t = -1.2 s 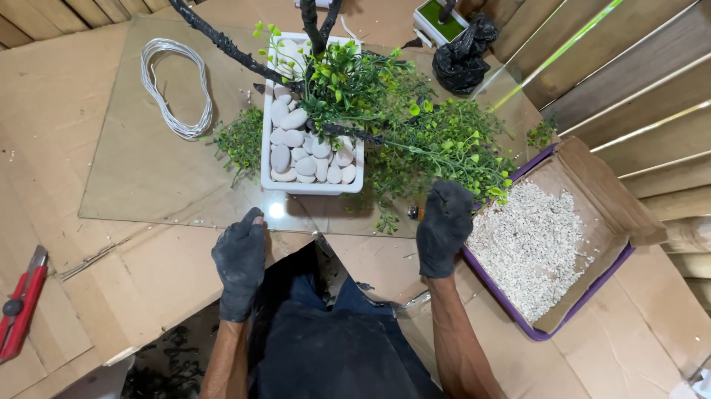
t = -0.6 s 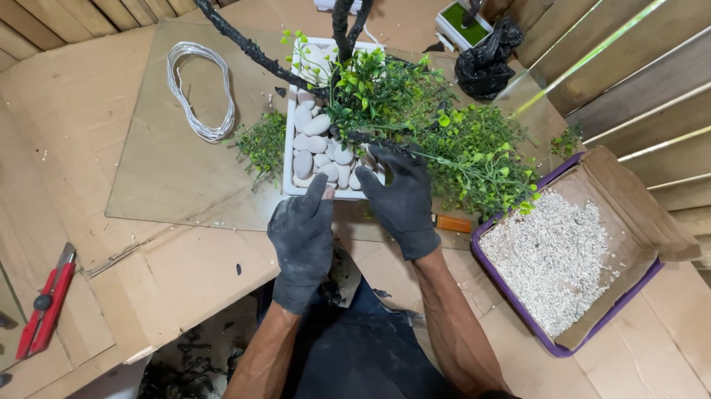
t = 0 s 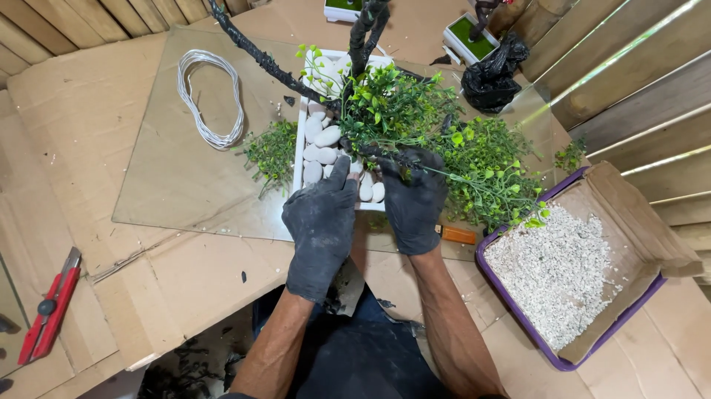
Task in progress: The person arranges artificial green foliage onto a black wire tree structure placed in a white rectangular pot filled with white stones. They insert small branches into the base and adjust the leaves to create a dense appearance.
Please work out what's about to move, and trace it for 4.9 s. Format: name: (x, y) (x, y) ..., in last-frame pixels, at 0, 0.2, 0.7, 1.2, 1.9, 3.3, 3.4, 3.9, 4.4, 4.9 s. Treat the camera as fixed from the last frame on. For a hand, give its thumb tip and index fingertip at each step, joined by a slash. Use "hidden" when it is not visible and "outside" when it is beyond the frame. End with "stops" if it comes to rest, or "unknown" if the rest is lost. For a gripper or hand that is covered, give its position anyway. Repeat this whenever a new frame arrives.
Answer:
white oval pebble: (327, 155) (327, 155) (327, 155) (327, 155) (327, 155) (341, 154) stops
left hand: (355, 181)/(345, 163) (355, 180)/(345, 163) (356, 179)/(346, 161) (358, 178)/(349, 164) (356, 180)/(352, 164) (332, 152)/(320, 153) (322, 148)/(315, 154) (317, 178)/(308, 162) (316, 121)/(310, 114) (311, 120)/(306, 109)
right hand: (383, 156)/(407, 152) (384, 153)/(403, 152) (389, 158)/(390, 160) (383, 171)/(396, 164) (381, 172)/(390, 165) (379, 177)/(386, 167) stops

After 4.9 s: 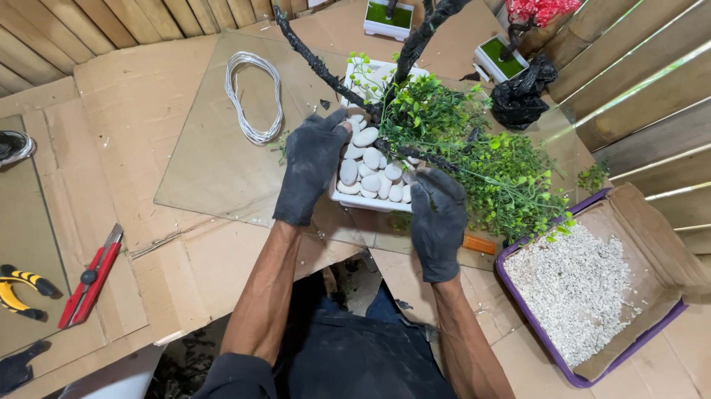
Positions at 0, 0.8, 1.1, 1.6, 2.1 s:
left hand: (350, 123)/(345, 113) (371, 159)/(357, 137) (371, 156)/(358, 134) (342, 167)/(334, 147) (273, 224)/(270, 217)
right hand: (414, 181)/(418, 170) (410, 177)/(420, 167) (408, 176)/(414, 167) (407, 177)/(413, 164) (425, 204)/(428, 190)

